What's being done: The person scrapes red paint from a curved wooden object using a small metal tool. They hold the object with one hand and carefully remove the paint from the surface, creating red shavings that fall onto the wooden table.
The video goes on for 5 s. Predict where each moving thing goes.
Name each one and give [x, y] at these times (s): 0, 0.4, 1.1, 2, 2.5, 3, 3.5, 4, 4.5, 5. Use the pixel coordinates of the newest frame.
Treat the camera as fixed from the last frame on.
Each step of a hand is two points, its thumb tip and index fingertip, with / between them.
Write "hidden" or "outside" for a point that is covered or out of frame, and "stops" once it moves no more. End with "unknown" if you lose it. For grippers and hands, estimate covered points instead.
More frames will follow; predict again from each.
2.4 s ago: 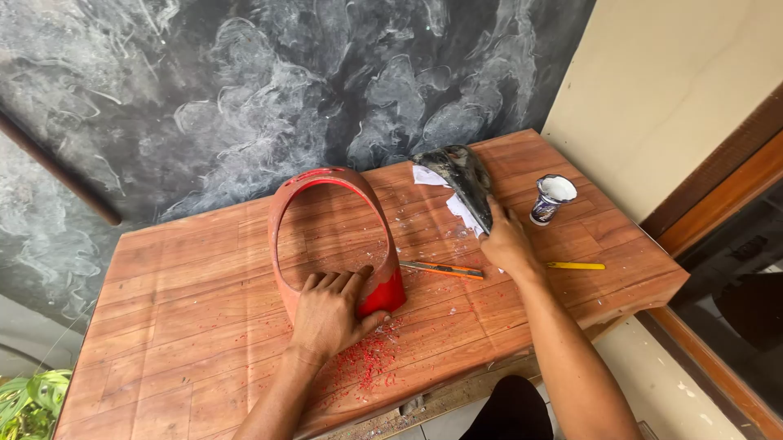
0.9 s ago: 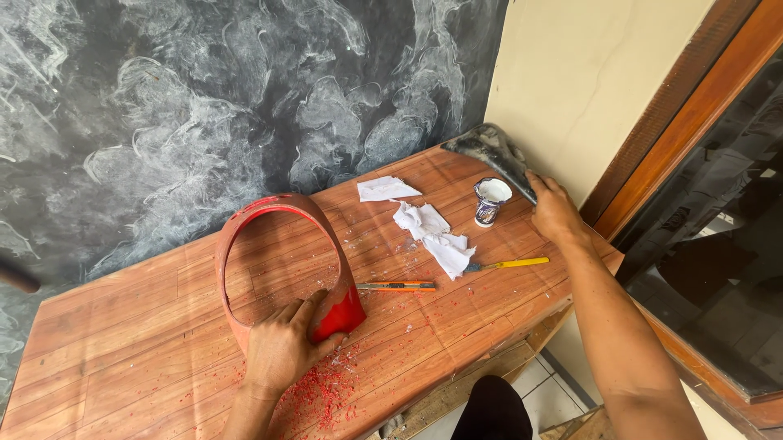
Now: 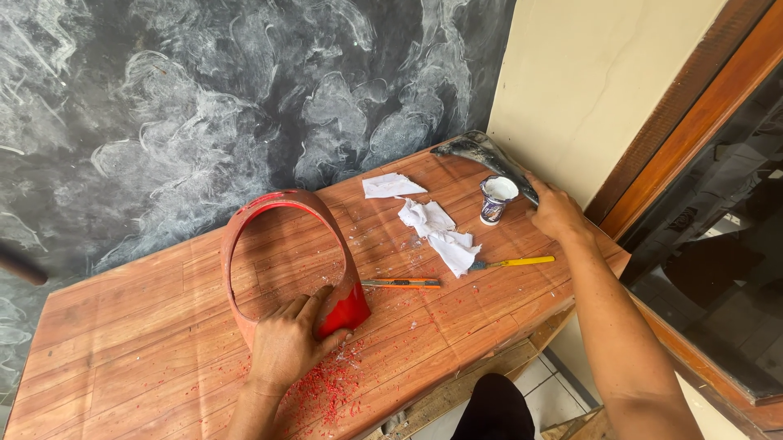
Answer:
red ring-shaped cover: [294, 271] [286, 271] [272, 279] [279, 264] stops
black curved plastic panel: [492, 155] [468, 164] stops
orange utility knife: [404, 282] [404, 282] [378, 260] [353, 281] [358, 277] [357, 275] [358, 276] [356, 275] [358, 280] [357, 271]
left hand: [346, 330]/[329, 288] [343, 336]/[323, 289] [319, 352]/[296, 303] [328, 326]/[307, 279] [321, 324]/[309, 291] [321, 322]/[307, 298] [321, 324]/[305, 296] [321, 324]/[307, 296] [321, 324]/[305, 298] [320, 324]/[306, 303]
right hand: [528, 212]/[527, 172] [503, 217]/[500, 186] [379, 264]/[367, 254] [328, 285]/[318, 281] stops

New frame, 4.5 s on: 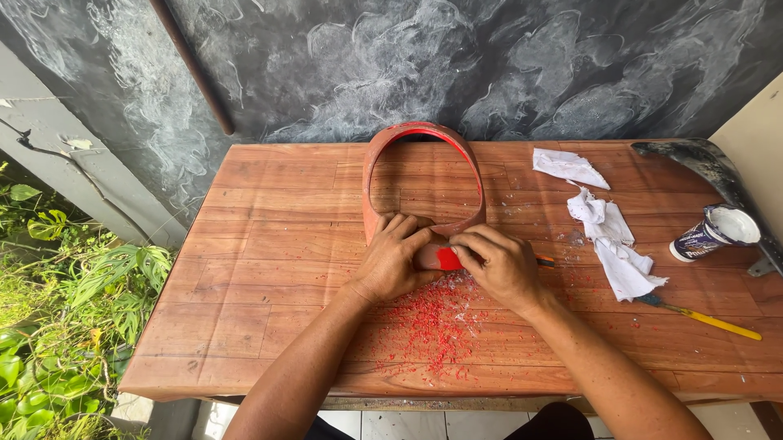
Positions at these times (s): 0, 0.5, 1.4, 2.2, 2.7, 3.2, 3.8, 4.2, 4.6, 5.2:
red ring-shaped cover: [423, 197] [424, 196] [425, 197] [424, 197] [426, 195] [425, 198] [419, 199] [407, 203] stops
orange utility knife: [502, 253] [504, 244] [509, 240] [498, 250] [507, 238] [502, 248] [503, 244] [504, 258] [500, 261] [484, 259]
left hand: [437, 276]/[434, 245] [437, 276]/[433, 250] [439, 277]/[432, 252] [433, 276]/[429, 243] [434, 274]/[432, 251] [435, 276]/[433, 249] [433, 279]/[429, 240] [439, 289]/[432, 237] [412, 300]/[417, 241] [425, 290]/[427, 250]
right hand: [460, 247]/[452, 235] [462, 246]/[453, 236] [460, 247]/[449, 237] [456, 245]/[449, 237] [461, 245]/[451, 238] [455, 249]/[447, 243] [471, 240]/[464, 224] [476, 253]/[462, 236] [472, 253]/[466, 243] [457, 248]/[451, 240]

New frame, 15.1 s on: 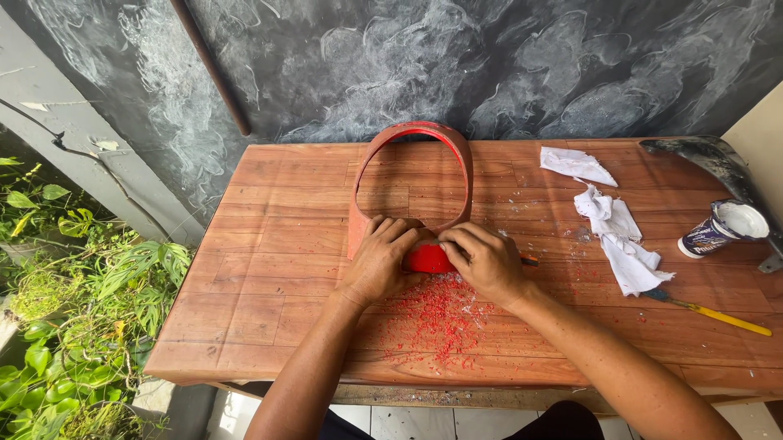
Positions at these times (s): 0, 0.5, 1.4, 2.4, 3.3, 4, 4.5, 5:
red ring-shaped cover: [412, 198] [411, 198] [412, 198] [427, 168] [388, 178] [418, 179] [432, 188] [424, 175]
orange utility knife: [485, 249] [487, 241] [484, 242] [520, 270] [530, 235] [522, 203] hidden hidden
left hand: [420, 280]/[426, 238] [420, 279]/[425, 244] [421, 279]/[428, 241] [467, 245]/[425, 202] [452, 249]/[467, 169] [447, 218]/[431, 126] [461, 212]/[485, 154] [475, 191]/[526, 112]
right hand: [447, 243]/[440, 236] [447, 243]/[439, 238] [448, 241]/[440, 236] [483, 222]/[481, 200] [491, 196]/[485, 154] [479, 216]/[505, 163] [493, 218]/[515, 136] [489, 200]/[548, 133]

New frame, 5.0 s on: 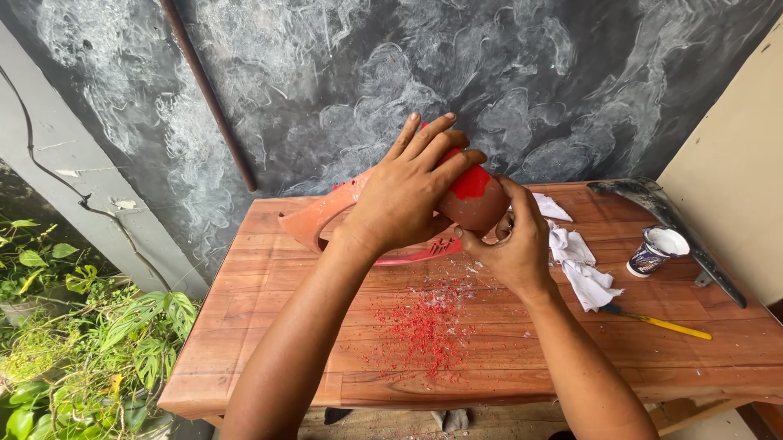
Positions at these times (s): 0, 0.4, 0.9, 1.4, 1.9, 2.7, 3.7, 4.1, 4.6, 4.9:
red ring-shaped cover: [410, 208] [413, 206] [447, 189] [456, 174] [469, 178] [479, 168] [476, 168] [468, 168] [461, 171] [459, 173]
orange utility knife: hidden hidden hidden [506, 222] [503, 216] [517, 194] [511, 197] [499, 205] [495, 202] [489, 210]
left hand: [449, 218]/[479, 159] [461, 222]/[456, 156] [455, 211]/[417, 164] [451, 209]/[393, 173] [454, 230]/[404, 194] [462, 220]/[421, 182] [445, 211]/[421, 183] [439, 208]/[418, 188] [436, 215]/[411, 193] [432, 215]/[412, 198]
right hand: [461, 227]/[499, 175] [467, 230]/[497, 172] [497, 204]/[492, 163] [471, 213]/[454, 175] [460, 218]/[445, 207] [466, 207]/[455, 204] [455, 209]/[446, 204] [451, 208]/[442, 202] [448, 213]/[445, 212] [446, 215]/[442, 215]

